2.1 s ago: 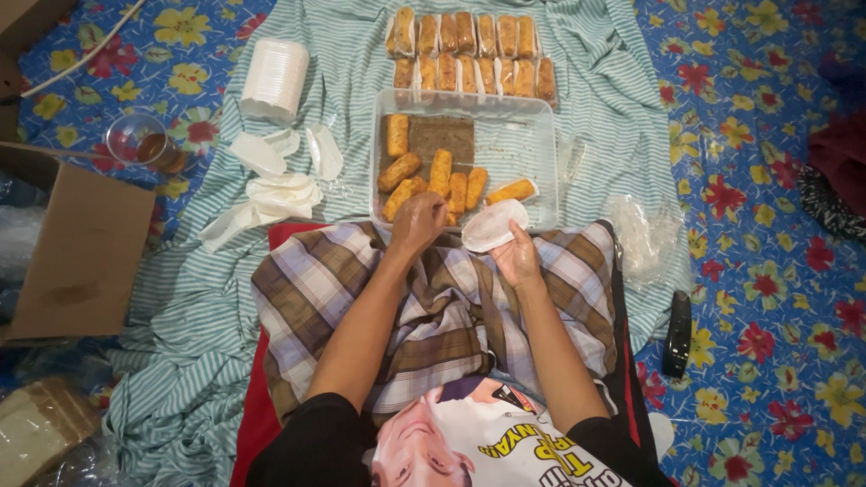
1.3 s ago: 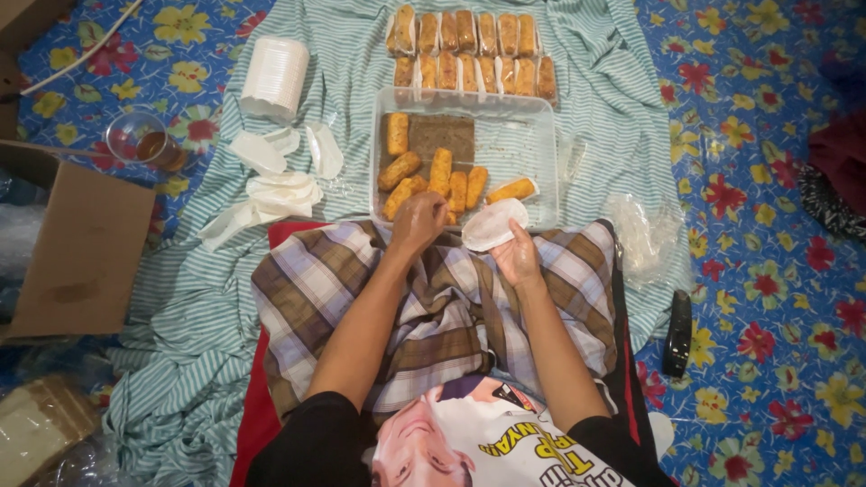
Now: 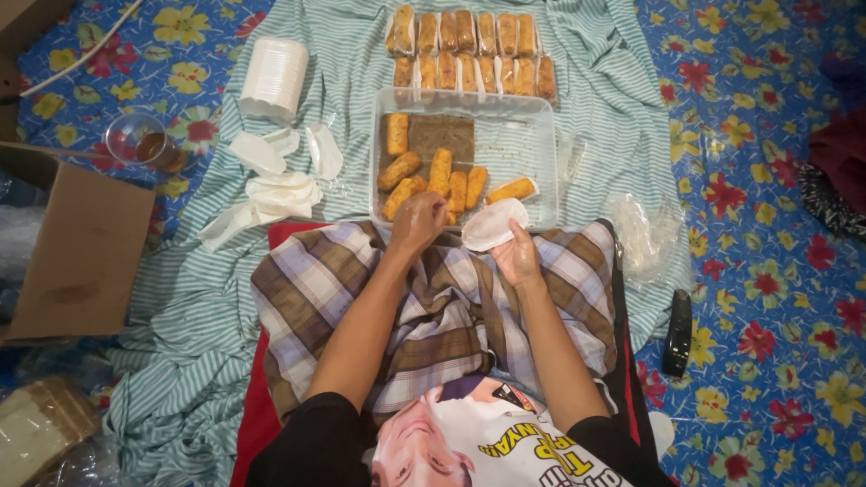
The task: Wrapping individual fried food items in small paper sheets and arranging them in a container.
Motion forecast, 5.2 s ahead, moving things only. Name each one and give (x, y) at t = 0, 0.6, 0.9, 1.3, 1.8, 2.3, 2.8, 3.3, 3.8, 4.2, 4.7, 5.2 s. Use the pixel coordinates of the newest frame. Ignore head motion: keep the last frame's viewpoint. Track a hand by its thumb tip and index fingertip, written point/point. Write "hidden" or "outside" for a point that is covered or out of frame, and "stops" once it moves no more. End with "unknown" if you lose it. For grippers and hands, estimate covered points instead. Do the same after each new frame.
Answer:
white paper liner: (494, 225) (494, 225) (494, 225) (494, 225) (494, 225) (495, 225) (494, 225) (494, 224) (494, 224) (494, 224) (494, 224) (516, 194)
left hand: (444, 209)/(444, 209) (444, 209)/(444, 209) (444, 209)/(444, 209) (444, 210)/(444, 209) (444, 210)/(444, 209) (444, 210)/(444, 209) (444, 211)/(444, 212) (445, 211)/(445, 209) (445, 213)/(445, 210) (444, 213)/(444, 212) (443, 213)/(443, 212) (425, 172)/(420, 175)
right hand: (512, 214)/(501, 204) (513, 213)/(500, 203) (512, 213)/(499, 203) (513, 213)/(500, 203) (512, 214)/(500, 204) (513, 215)/(500, 204) (512, 215)/(499, 204) (512, 214)/(499, 204) (512, 213)/(498, 205) (512, 214)/(499, 205) (512, 213)/(499, 203) (536, 187)/(520, 180)

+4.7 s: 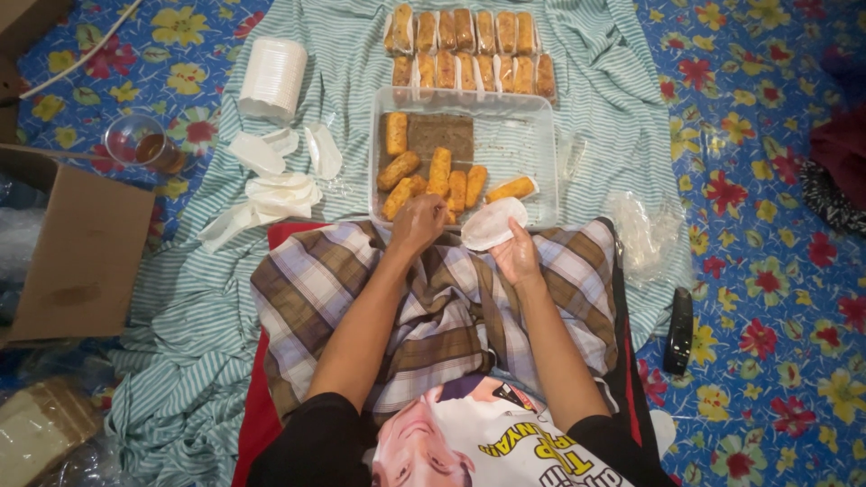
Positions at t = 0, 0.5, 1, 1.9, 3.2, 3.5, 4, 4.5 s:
white paper liner: (494, 223) (515, 193) (528, 164) (506, 214) stops
left hand: (442, 212)/(442, 212) (424, 172)/(418, 175) (389, 112)/(386, 112) (409, 181)/(403, 179) (413, 169)/(400, 176) (406, 175)/(400, 179) (406, 185)/(401, 185) (402, 177)/(396, 181)
right hand: (512, 212)/(498, 202) (535, 186)/(520, 179) (549, 159)/(531, 147) (530, 203)/(513, 197) stops

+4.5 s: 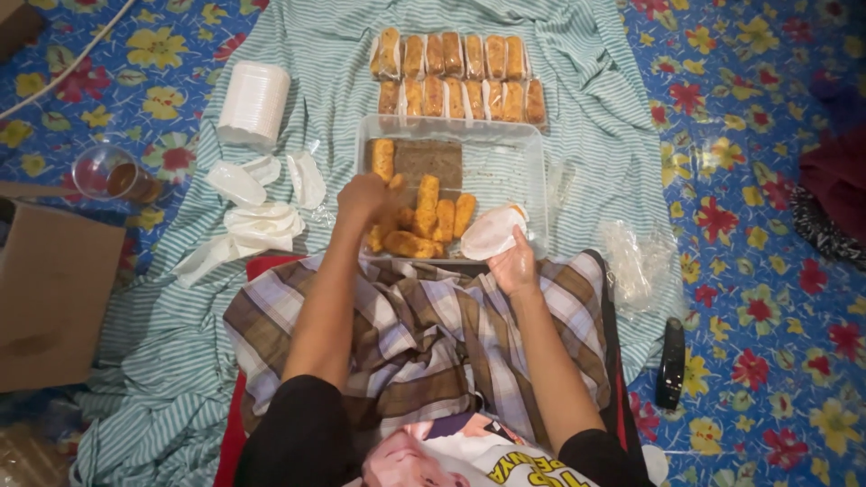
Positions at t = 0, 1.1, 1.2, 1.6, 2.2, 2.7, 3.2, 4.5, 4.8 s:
white paper liner: (492, 233) (490, 214) (490, 214) (497, 219) (488, 232) (484, 242) (482, 243) (477, 238) (476, 238)
golden fried roll: (391, 185) (490, 213) (490, 214) (490, 214) (484, 228) (483, 235) (479, 237) (474, 234) (472, 233)
left hand: (387, 196)/(380, 199) (478, 238)/(474, 227) (478, 240)/(473, 228) (475, 229)/(472, 213) (473, 239)/(465, 221) (476, 266)/(471, 233) (472, 260)/(468, 236) (466, 264)/(465, 233) (468, 259)/(461, 234)
right hand: (518, 222)/(499, 214) (537, 200)/(489, 205) (538, 201)/(489, 206) (541, 200)/(485, 198) (530, 207)/(478, 207) (520, 213)/(471, 214) (488, 243)/(490, 241) (483, 241)/(482, 225) (480, 242)/(481, 226)

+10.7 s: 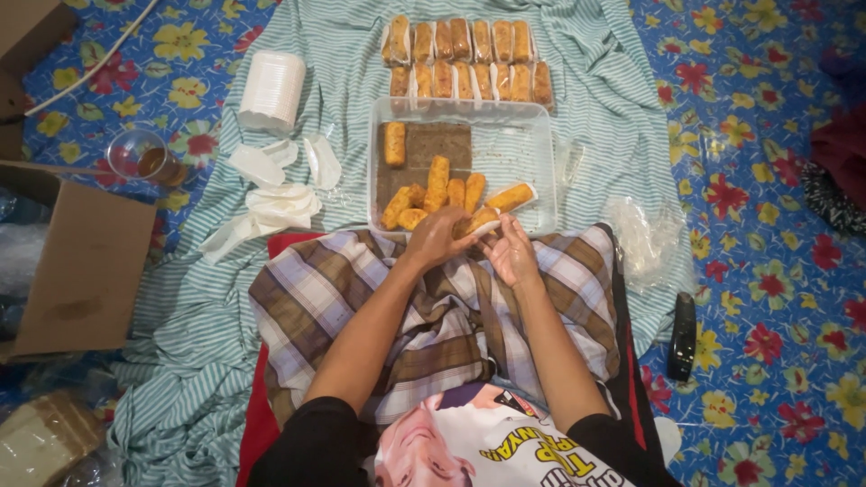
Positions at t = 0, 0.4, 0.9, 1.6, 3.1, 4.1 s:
right hand: (506, 214)/(504, 216) (503, 220)/(504, 211) (493, 225)/(496, 213) stops

